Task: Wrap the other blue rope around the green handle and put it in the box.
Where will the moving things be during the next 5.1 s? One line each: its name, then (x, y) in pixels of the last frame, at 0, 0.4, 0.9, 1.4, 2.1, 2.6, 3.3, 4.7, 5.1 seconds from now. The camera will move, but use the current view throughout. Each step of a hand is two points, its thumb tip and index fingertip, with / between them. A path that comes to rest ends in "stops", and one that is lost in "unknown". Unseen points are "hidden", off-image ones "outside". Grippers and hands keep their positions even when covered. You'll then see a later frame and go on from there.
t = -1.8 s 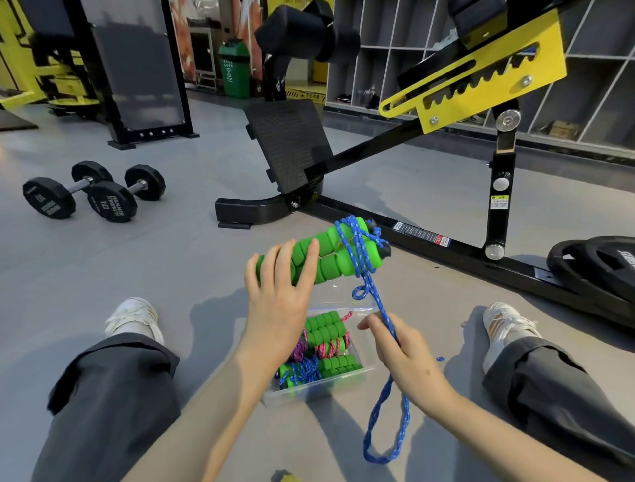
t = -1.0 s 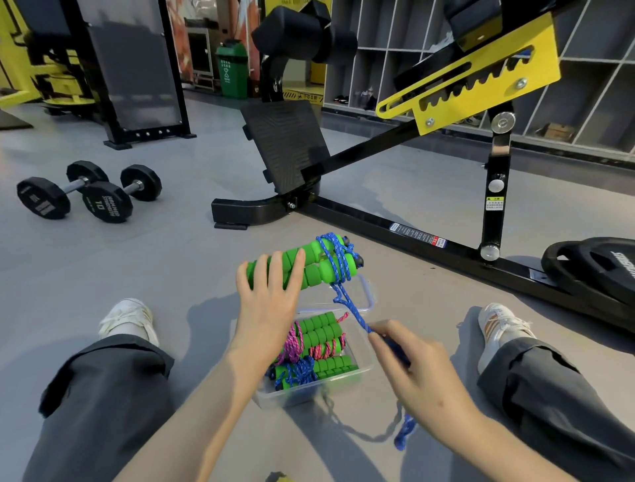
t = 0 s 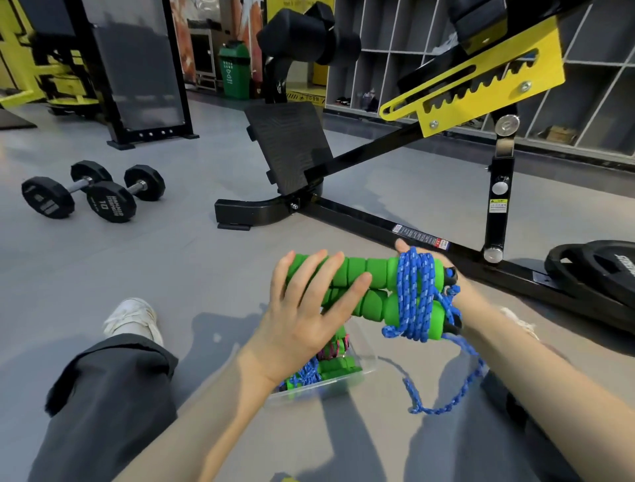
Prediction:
blue jump rope with green handles: (377, 289) (355, 283) (322, 270) (332, 290) (378, 307) (345, 281) (342, 282) (368, 280) (354, 283)
left hand: (329, 280)/(358, 262) (305, 280)/(339, 261) (274, 284)/(304, 253) (284, 294)/(316, 269) (340, 296)/(389, 296) (303, 282)/(350, 265) (289, 298)/(344, 265) (325, 289)/(355, 255) (316, 308)/(345, 260)
right hand: (407, 249)/(401, 288) (373, 313)/(358, 343) (363, 340)/(369, 364) (411, 268)/(420, 287) (381, 241)/(383, 258) (372, 332)/(358, 358) (372, 333)/(390, 346) (370, 306)/(375, 322) (368, 324)/(353, 346)

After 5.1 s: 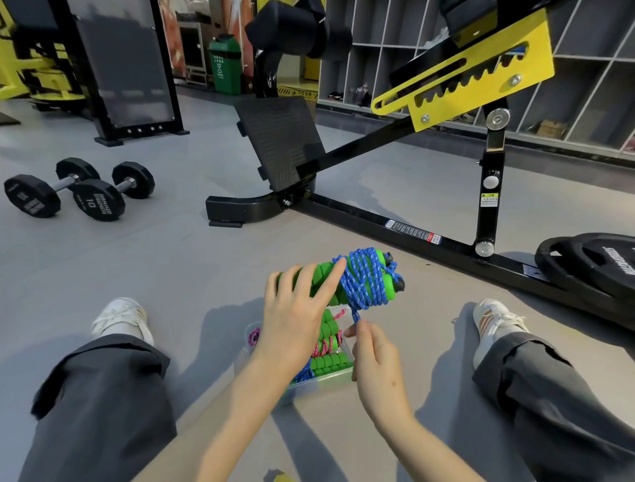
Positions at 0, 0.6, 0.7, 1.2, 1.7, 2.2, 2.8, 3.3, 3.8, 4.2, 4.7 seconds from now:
blue jump rope with green handles: (344, 279) (333, 277) (333, 280) (350, 290) (354, 284) (356, 286) (355, 291) (353, 291) (356, 292) (352, 287) (353, 295)
left hand: (307, 305)/(335, 256) (289, 311)/(321, 256) (288, 311)/(321, 259) (311, 295)/(345, 266) (316, 291)/(366, 263) (314, 292)/(362, 269) (319, 296)/(364, 274) (316, 295)/(359, 274) (320, 296)/(361, 276) (312, 296)/(355, 271) (321, 298)/(360, 280)
right hand: (359, 320)/(344, 342) (361, 316)/(363, 321) (365, 307)/(366, 310) (372, 272)/(374, 259) (373, 268)/(385, 249) (376, 263)/(376, 244) (374, 262)/(388, 271) (375, 267)/(381, 272) (386, 271)/(380, 272) (369, 254)/(378, 264) (376, 259)/(380, 265)

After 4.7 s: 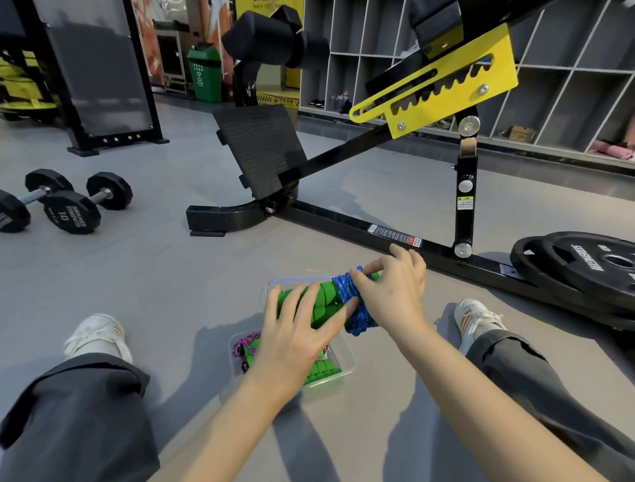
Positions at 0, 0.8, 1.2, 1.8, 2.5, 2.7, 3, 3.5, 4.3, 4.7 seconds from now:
blue jump rope with green handles: (333, 302) (331, 296) (332, 298) (335, 298) (331, 287) (327, 285) (329, 291) (329, 289) (322, 290) (297, 325)
left hand: (301, 306)/(340, 287) (293, 296)/(333, 276) (293, 300)/(336, 278) (294, 303)/(339, 278) (295, 299)/(329, 269) (291, 300)/(325, 267) (293, 302)/(326, 273) (288, 308)/(325, 272) (298, 318)/(316, 273) (275, 360)/(290, 310)
right hand: (356, 265)/(359, 271) (355, 266)/(364, 276) (361, 273)/(365, 275) (371, 281)/(366, 275) (355, 265)/(352, 262) (349, 260)/(342, 252) (349, 270)/(346, 265) (366, 260)/(375, 260) (348, 309)/(349, 263) (325, 337)/(323, 301)

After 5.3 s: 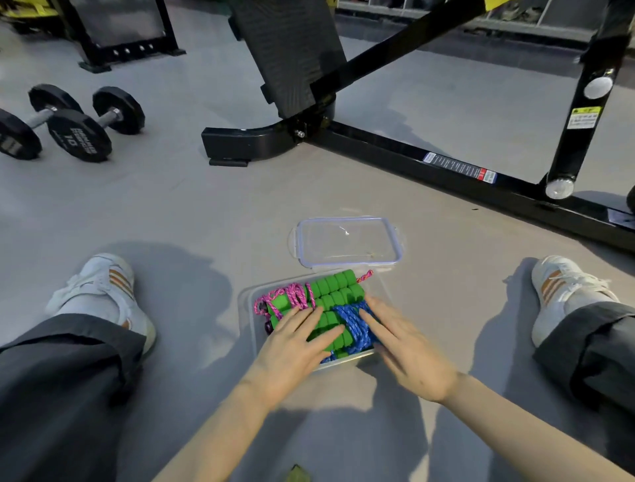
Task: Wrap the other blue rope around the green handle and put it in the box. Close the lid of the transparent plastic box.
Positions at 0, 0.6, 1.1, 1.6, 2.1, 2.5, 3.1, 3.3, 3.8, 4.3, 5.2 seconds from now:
blue jump rope with green handles: (335, 332) (334, 337) (339, 358) (338, 357) (336, 361) (341, 359) (335, 361) (336, 363) (342, 367) stops
left hand: (326, 355)/(337, 326) (327, 366)/(312, 334) (335, 349)/(312, 330) (323, 341)/(318, 347) (317, 327)/(318, 312) (329, 330)/(308, 296) (323, 322)/(305, 304) (325, 334)/(307, 310) (332, 331)/(315, 307) (337, 337)/(318, 316) (300, 246)/(284, 246)
right hand: (375, 339)/(359, 306) (349, 369)/(355, 317) (357, 385)/(367, 340) (343, 393)/(359, 339) (351, 405)/(343, 348) (351, 353)/(344, 353) (338, 322)/(345, 287) (338, 322)/(344, 286) (347, 326)/(361, 289) (352, 331)/(359, 292) (400, 251)/(407, 250)

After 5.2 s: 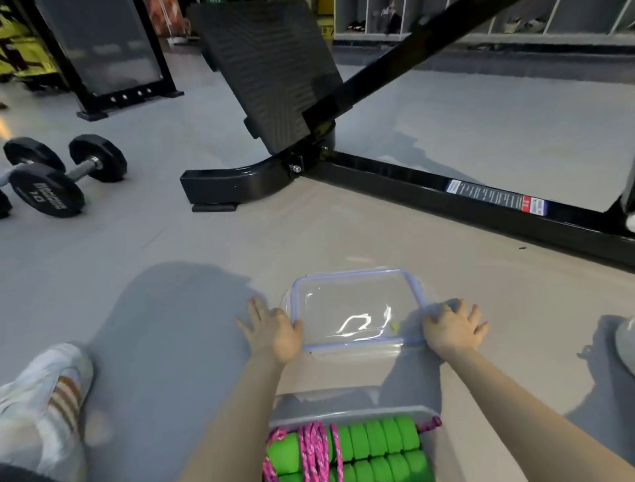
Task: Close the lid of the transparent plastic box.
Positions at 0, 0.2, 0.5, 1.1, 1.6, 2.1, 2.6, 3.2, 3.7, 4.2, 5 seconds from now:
clear plastic lid with blue rim: (357, 309) (358, 304) (360, 307) outside outside outside outside outside outside outside outside
left hand: (295, 316)/(275, 314) (292, 308)/(273, 300) (268, 320)/(234, 307) outside outside outside outside outside outside outside outside
right hand: (431, 316)/(439, 311) (434, 292)/(440, 298) (482, 298)/(479, 301) outside outside outside outside outside outside outside outside

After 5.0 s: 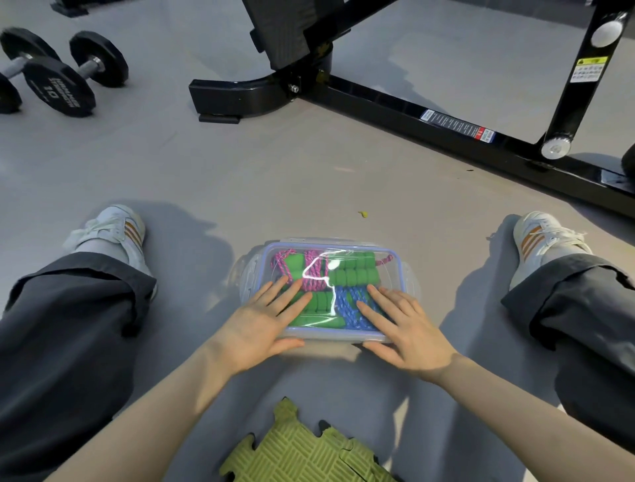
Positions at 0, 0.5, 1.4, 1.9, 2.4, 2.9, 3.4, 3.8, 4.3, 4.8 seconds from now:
blue jump rope with green handles: (332, 309) (332, 309) (323, 307) (325, 294) (329, 288) (324, 282) (324, 276) (313, 274) (320, 279) (321, 276)
clear plastic lid with blue rim: (328, 289) (329, 288) (340, 291) (338, 285) (341, 280) (341, 278) (343, 276) (330, 290) (333, 296) (332, 295)
transparent plastic box: (328, 298) (328, 298) (344, 310) (342, 297) (346, 291) (344, 292) (346, 286) (332, 308) (333, 311) (334, 305)
left hand: (306, 331)/(300, 292) (301, 325)/(297, 291) (348, 376)/(328, 290) (358, 343)/(333, 316) (368, 335)/(336, 308) (340, 332)/(322, 298) (334, 333)/(326, 296) (275, 289)/(310, 266) (317, 345)/(303, 306) (311, 345)/(308, 300)
right hand: (363, 333)/(361, 297) (362, 348)/(367, 296) (381, 363)/(373, 326) (366, 346)/(363, 307) (386, 285)/(389, 307) (354, 341)/(368, 300) (346, 343)/(362, 299) (314, 356)/(305, 336) (376, 338)/(371, 304) (368, 324)/(368, 284)

